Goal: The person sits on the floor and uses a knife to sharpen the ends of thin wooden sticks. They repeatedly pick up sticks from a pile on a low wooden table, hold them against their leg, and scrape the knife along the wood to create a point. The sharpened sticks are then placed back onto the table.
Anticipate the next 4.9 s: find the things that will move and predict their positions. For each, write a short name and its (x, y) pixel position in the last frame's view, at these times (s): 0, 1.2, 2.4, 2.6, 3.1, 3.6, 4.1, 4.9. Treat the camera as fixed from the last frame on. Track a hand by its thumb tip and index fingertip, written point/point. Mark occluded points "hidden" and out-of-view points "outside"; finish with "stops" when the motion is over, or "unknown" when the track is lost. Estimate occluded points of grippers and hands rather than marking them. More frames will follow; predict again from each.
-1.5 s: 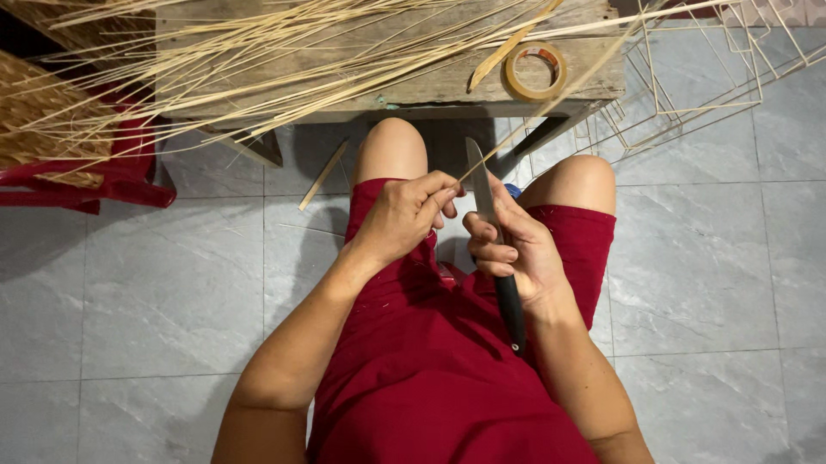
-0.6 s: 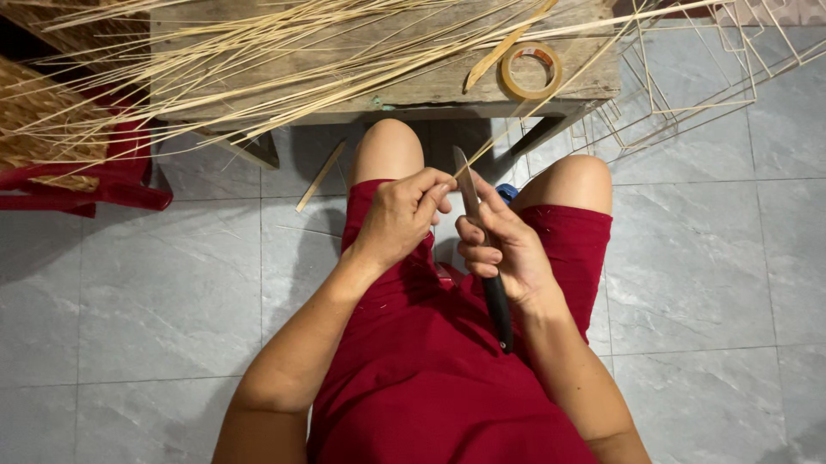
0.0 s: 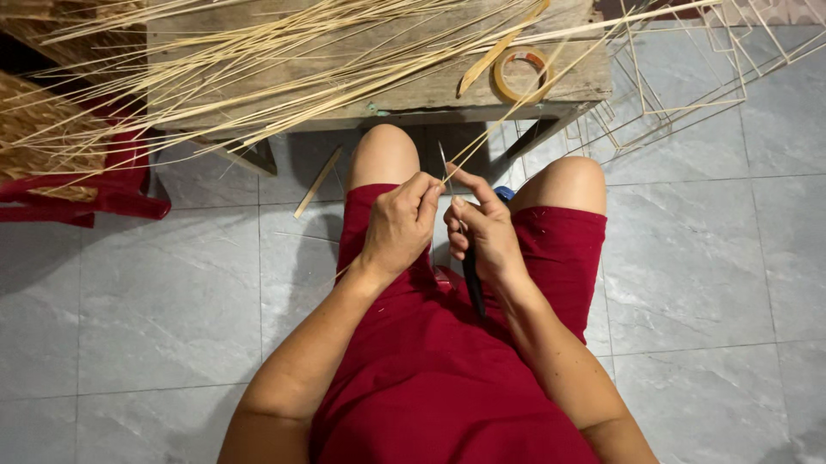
black-handled knife: (463, 235) (438, 239) (493, 181) (521, 183) (576, 174) (525, 188) (532, 195) (463, 233)
thin bamboo strip: (497, 126) (353, 111) (517, 100) (549, 113) (548, 121) (513, 121) (527, 127) (460, 153)
left hand: (437, 185)/(435, 188) (348, 88)/(341, 78) (427, 139)/(426, 135) (430, 174)/(434, 168) (406, 233)/(415, 232) (419, 228)/(433, 224) (410, 238)/(426, 239) (419, 178)/(436, 178)
right hand: (455, 201)/(451, 170) (420, 219)/(407, 201) (492, 154)/(482, 115) (529, 152)/(513, 118) (617, 136)/(585, 98) (542, 156)/(539, 112) (556, 162)/(522, 123) (463, 208)/(441, 177)

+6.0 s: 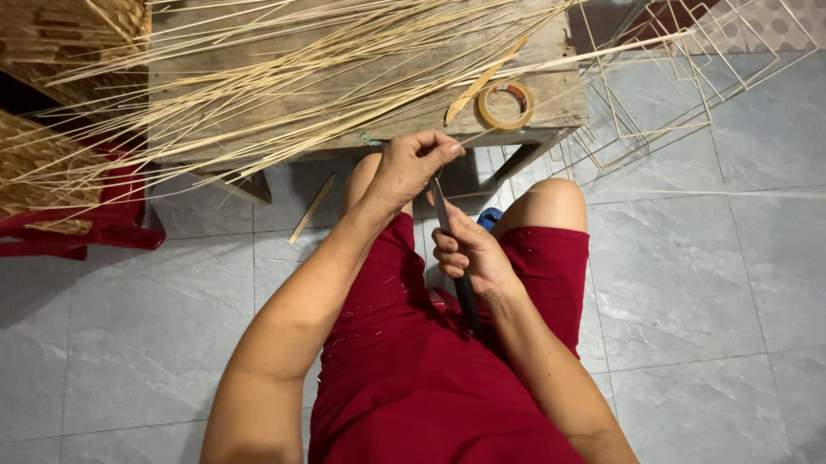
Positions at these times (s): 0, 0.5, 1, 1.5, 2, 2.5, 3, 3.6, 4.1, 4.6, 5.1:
black-handled knife: (453, 253) (507, 242) (495, 235) (526, 218) (486, 216) (479, 217) (475, 215) (476, 221) (476, 220) (477, 220) (507, 200)
thin bamboo strip: (471, 139) (427, 154) (380, 169) (331, 184) (164, 33) hidden hidden hidden hidden hidden hidden
thin bamboo strip: hidden hidden hidden hidden hidden hidden hidden (357, 38) outside (155, 27) (336, 138)
right hand: (456, 215)/(434, 194) (516, 206)/(500, 188) (499, 210)/(483, 186) (542, 186)/(519, 167) (485, 185)/(468, 179) (475, 184)/(461, 182) (469, 186)/(455, 183) (469, 187)/(456, 186) (470, 187)/(458, 186) (473, 187)/(460, 186) (520, 163)/(491, 154)

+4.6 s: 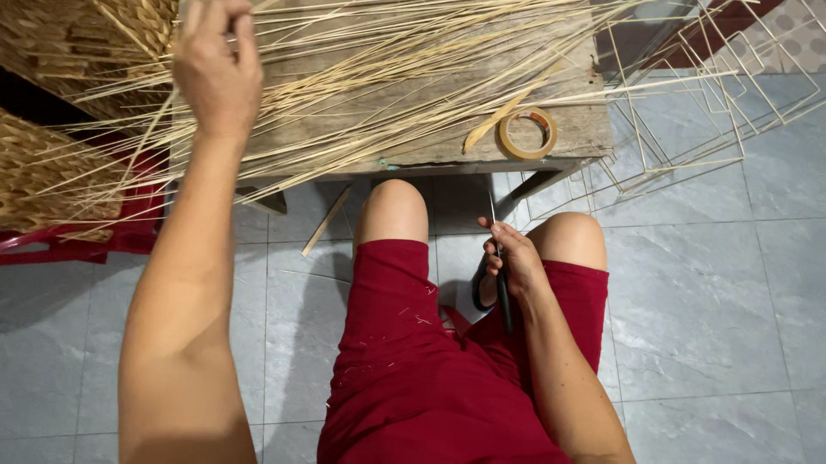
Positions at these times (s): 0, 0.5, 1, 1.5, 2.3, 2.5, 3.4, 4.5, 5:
black-handled knife: (499, 260) (533, 249) (529, 264) (449, 330) (569, 365) (565, 374) (553, 372) (561, 376) (561, 369)
thin bamboo strip: (181, 84) (359, 193) (424, 322) (381, 381) (330, 431) (330, 432) stops
left hand: (241, 23)/(247, 20) (318, 209)/(325, 204) (350, 358)/(356, 337) (501, 218)/(499, 176) (520, 305)/(546, 272) (520, 310)/(550, 281) (511, 301)/(549, 281) (519, 309)/(547, 284) (499, 294)/(551, 277)
right hand: (496, 226)/(482, 223) (549, 214)/(517, 199) (520, 243)/(506, 246) (420, 326)/(413, 329) (596, 354)/(571, 266) (589, 363)/(570, 275) (569, 360)/(561, 285) (579, 362)/(564, 284) (581, 353)/(565, 279)

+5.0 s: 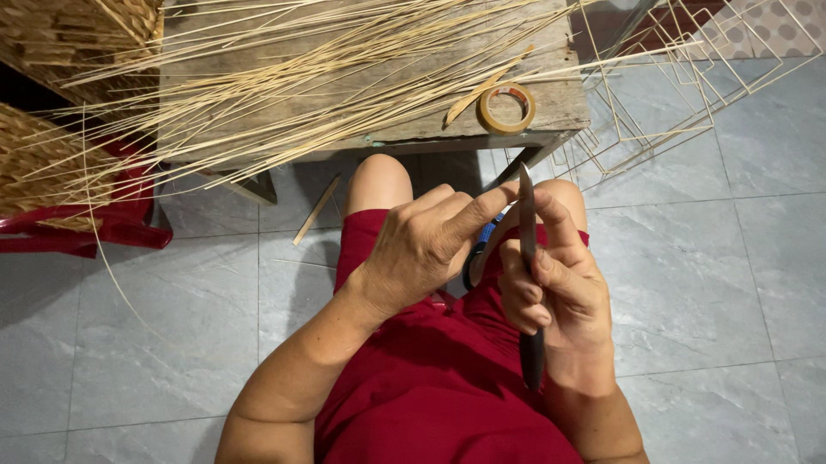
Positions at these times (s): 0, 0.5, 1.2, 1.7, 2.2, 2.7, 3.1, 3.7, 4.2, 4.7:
black-handled knife: (529, 276) (531, 271) (536, 271) (535, 269) (495, 270) (489, 271) (485, 267) (500, 263) (514, 254) (509, 258)
thin bamboo strip: (310, 345) (310, 346) (354, 291) (379, 273) (417, 229) (427, 230) (432, 225) (448, 215) (457, 210) (456, 211)
left hand: (472, 216)/(515, 181) (482, 219)/(508, 188) (489, 229)/(496, 206) (474, 228)/(481, 216) (462, 219)/(471, 214) (459, 217)/(464, 212) (458, 214)/(463, 212) (449, 219)/(457, 216) stops
right hand: (545, 255)/(530, 195) (552, 245)/(530, 190) (551, 237)/(529, 188) (539, 232)/(519, 189) (513, 228)/(495, 194) (501, 228)/(482, 195) (499, 226)/(482, 195) (508, 219)/(493, 190) (521, 214)/(509, 185) (511, 216)/(494, 189)

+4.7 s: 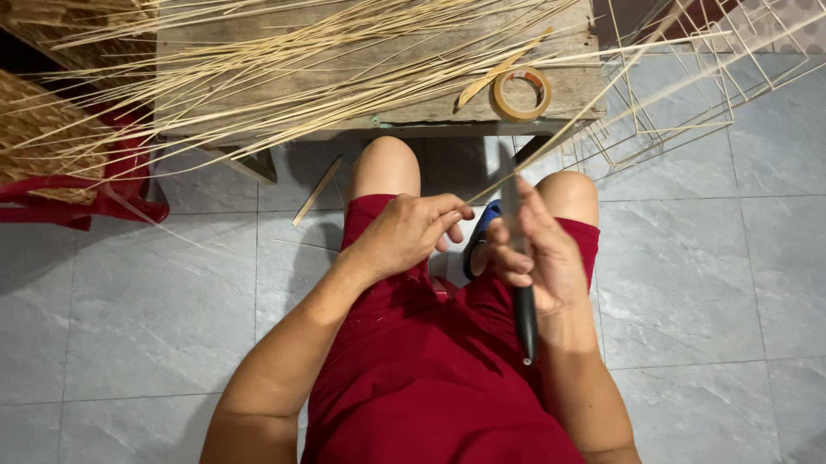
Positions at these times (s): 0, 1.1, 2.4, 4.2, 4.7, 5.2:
black-handled knife: (519, 255) (514, 255) (476, 268) (426, 294) (428, 296) (493, 268)
thin bamboo strip: (467, 204) (465, 207) (447, 203) hidden hidden hidden
left hand: (462, 213)/(469, 212) (458, 215)/(464, 213) (447, 180)/(439, 154) unknown
right hand: (524, 212)/(507, 183) (519, 209)/(500, 180) (476, 222)/(459, 195) (403, 262)/(386, 248) (403, 267)/(384, 256) (478, 214)/(458, 210)

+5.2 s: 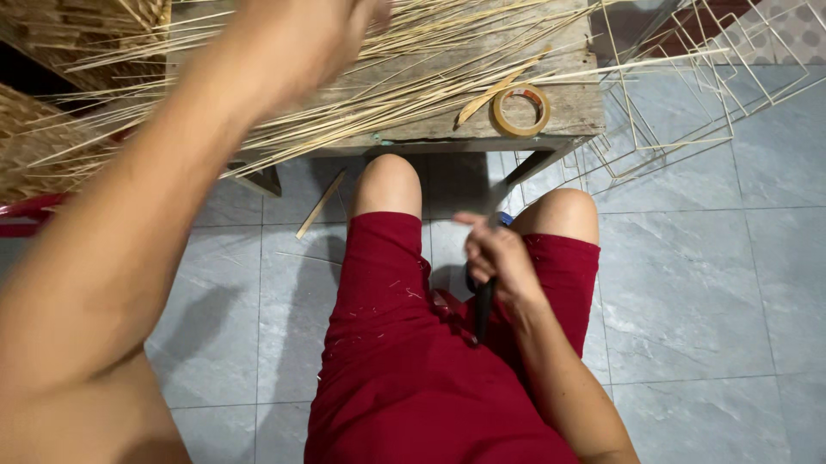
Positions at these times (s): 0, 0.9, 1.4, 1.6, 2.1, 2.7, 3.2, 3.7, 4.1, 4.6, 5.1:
black-handled knife: (489, 277) (527, 110) (503, 35) (511, 74) (502, 122) (517, 125) (503, 127) (552, 96) (681, 125) (653, 184) (443, 258)
thin bamboo strip: hidden (340, 90) (315, 34) hidden hidden hidden hidden hidden hidden hidden hidden
long pale bamboo strip: hidden hidden hidden hidden (384, 94) (402, 87) (402, 77) (380, 84) (417, 73) (426, 103) (286, 341)
left hand: (371, 4)/(363, 21) (131, 115)/(142, 109) (168, 54)/(166, 49) (214, 80)/(212, 58) (373, 100)/(369, 96) (385, 89)/(382, 85) (388, 86)/(384, 83) (333, 90)/(336, 80) (306, 67)/(303, 57) (172, 42)/(174, 13) (459, 186)/(467, 160)
right hand: (474, 224)/(455, 220) (528, 70)/(517, 71) (493, 1)/(483, 1) (503, 36)/(490, 35) (499, 78)/(481, 77) (521, 81)/(502, 78) (503, 81)/(485, 84) (569, 43)/(559, 43) (736, 82)/(722, 95) (708, 134)/(698, 138) (417, 239)/(411, 242)

